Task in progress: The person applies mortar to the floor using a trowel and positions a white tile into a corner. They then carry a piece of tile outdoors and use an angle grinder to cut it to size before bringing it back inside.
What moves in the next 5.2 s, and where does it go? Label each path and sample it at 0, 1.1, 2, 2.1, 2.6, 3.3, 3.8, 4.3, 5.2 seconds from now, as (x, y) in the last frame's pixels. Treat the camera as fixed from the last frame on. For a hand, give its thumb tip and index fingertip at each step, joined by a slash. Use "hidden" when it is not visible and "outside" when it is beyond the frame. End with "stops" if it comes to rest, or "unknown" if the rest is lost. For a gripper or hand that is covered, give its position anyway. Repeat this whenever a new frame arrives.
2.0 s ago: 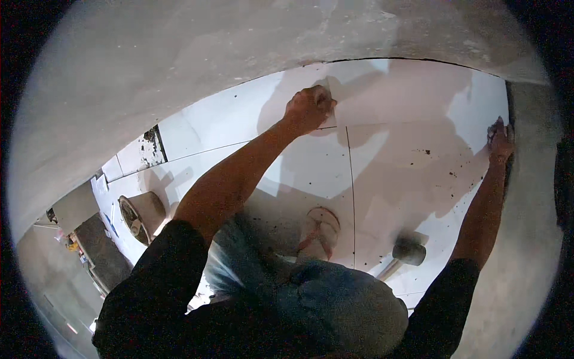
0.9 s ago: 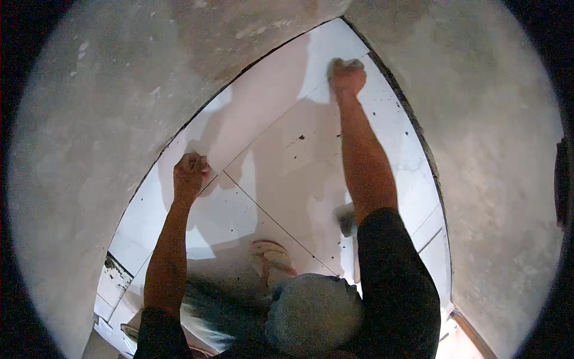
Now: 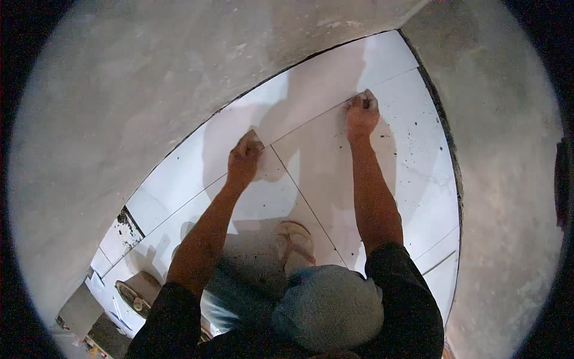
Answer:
left hand: (256, 144)/(254, 134) (199, 274)/(186, 262) (219, 311)/(197, 302) (214, 306)/(191, 298) (196, 277)/(175, 267) (233, 126)/(228, 117) (232, 111)/(230, 110) (230, 108)/(231, 110) (239, 108)/(238, 104)
right hand: (357, 97)/(366, 90) (264, 248)/(265, 240) (263, 240)/(263, 232) (262, 240)/(262, 232) (257, 241)/(260, 234) (319, 123)/(329, 113) (322, 115)/(324, 111) (328, 112)/(329, 108) (348, 103)/(341, 101)

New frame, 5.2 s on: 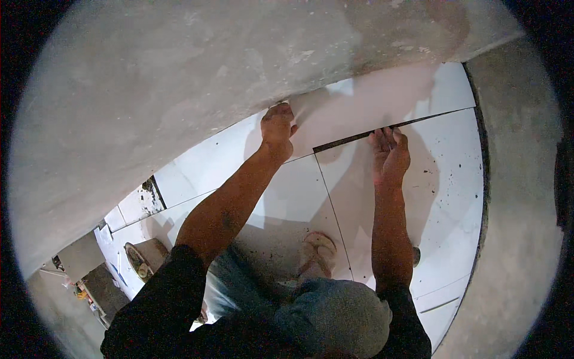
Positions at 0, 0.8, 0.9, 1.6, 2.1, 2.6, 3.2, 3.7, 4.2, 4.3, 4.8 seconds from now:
long white rectangular tile: (381, 101) (378, 101) (379, 97) (368, 128) outside hidden hidden outside outside outside outside
left hand: (287, 109)/(286, 104) (293, 128)/(291, 130) (290, 121)/(290, 127) (235, 187)/(239, 183) (154, 221)/(167, 222) (47, 285)/(79, 285) unknown
right hand: (399, 130)/(392, 125) (391, 121)/(385, 119) (393, 117)/(386, 117) (380, 151)/(375, 143) outside/(340, 346) unknown

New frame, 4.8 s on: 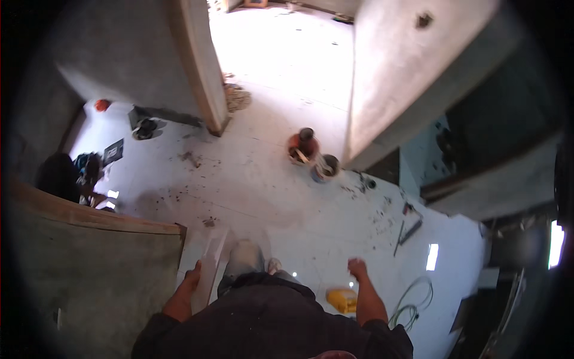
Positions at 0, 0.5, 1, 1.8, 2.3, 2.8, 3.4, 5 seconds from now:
long white rectangular tile: (208, 269) (209, 158) (233, 82) (222, 29) (206, 14) (184, 10) (157, 6) (120, 18)
left hand: (193, 265)/(191, 279) (192, 154)/(189, 172) (231, 78)/(229, 92) (220, 26)/(221, 34) (201, 12)/(203, 19) (180, 8)/(182, 13) (153, 5)/(154, 9) (118, 18)/(119, 20)
right hand: (342, 265)/(343, 264) (323, 176)/(322, 179) (317, 70)/(317, 72) (282, 33)/(283, 36) outside (227, 6)/(227, 8) outside (151, 13)/(151, 14)

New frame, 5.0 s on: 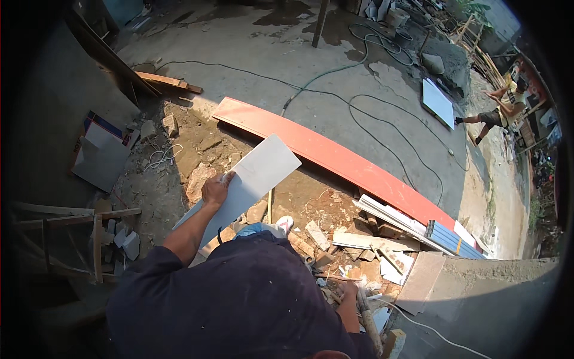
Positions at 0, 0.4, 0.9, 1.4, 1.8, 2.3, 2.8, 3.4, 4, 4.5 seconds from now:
long white rectangular tile: (240, 187) (293, 108) (314, 92) (350, 82) (369, 64) (378, 62) (387, 57) (401, 47) (422, 51) (446, 64)
left hand: (232, 173)/(221, 186) (283, 95)/(269, 110) (309, 78)/(298, 91) (346, 71)/(335, 77) (367, 56)/(356, 60) (374, 55)/(366, 60) (384, 50)/(379, 56) (399, 40)/(393, 43) (419, 45)/(414, 47) (444, 58)/(442, 61)
right hand: (344, 282)/(345, 282) (351, 254)/(348, 254) (397, 147)/(395, 149) (403, 165)/(404, 167) (410, 123)/(407, 126) (420, 124)/(419, 125) (431, 92)/(431, 94) (446, 85)/(446, 87) (451, 95)/(451, 97) (469, 100)/(469, 101)

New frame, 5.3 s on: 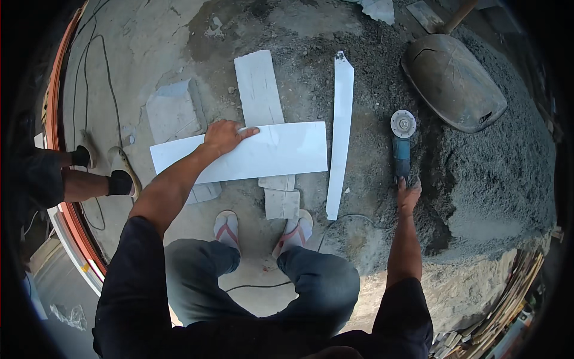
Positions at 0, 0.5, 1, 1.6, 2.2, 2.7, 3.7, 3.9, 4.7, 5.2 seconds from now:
teal angle grinder: (403, 149) (393, 145) (331, 176) (330, 183) (334, 184) (339, 180) (319, 187) (327, 179) (287, 148) (289, 144)
left hand: (253, 132)/(236, 134) (249, 124)/(234, 119) (336, 221)/(336, 200) (331, 216)/(320, 188) (332, 217)/(322, 190) (334, 215)/(329, 190) (320, 223)/(331, 201) (324, 221)/(327, 193) (234, 143)/(216, 142) (233, 143)/(216, 142)
right hand: (401, 179)/(417, 177) (384, 153)/(398, 153) (349, 183)/(331, 161) (346, 177)/(339, 168) (350, 184)/(342, 175) (335, 178)/(342, 170) (334, 191)/(323, 172) (319, 178)/(328, 165) (281, 168)/(303, 150) (285, 165)/(303, 148)

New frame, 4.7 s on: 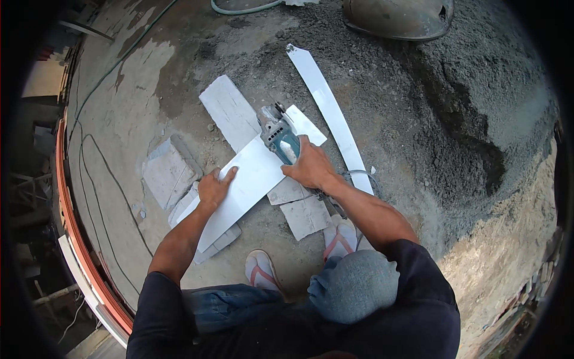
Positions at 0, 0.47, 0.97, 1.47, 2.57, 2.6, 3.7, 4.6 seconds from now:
teal angle grinder: (286, 146) (286, 142) (286, 141) (286, 140) (294, 148) (294, 148) (301, 155) (304, 157)
right hand: (288, 168)/(304, 142) (291, 164)/(304, 141) (291, 163)/(305, 141) (289, 163)/(306, 141) (298, 170)/(313, 147) (299, 171)/(314, 147) (303, 178)/(320, 149) (307, 181)/(324, 154)

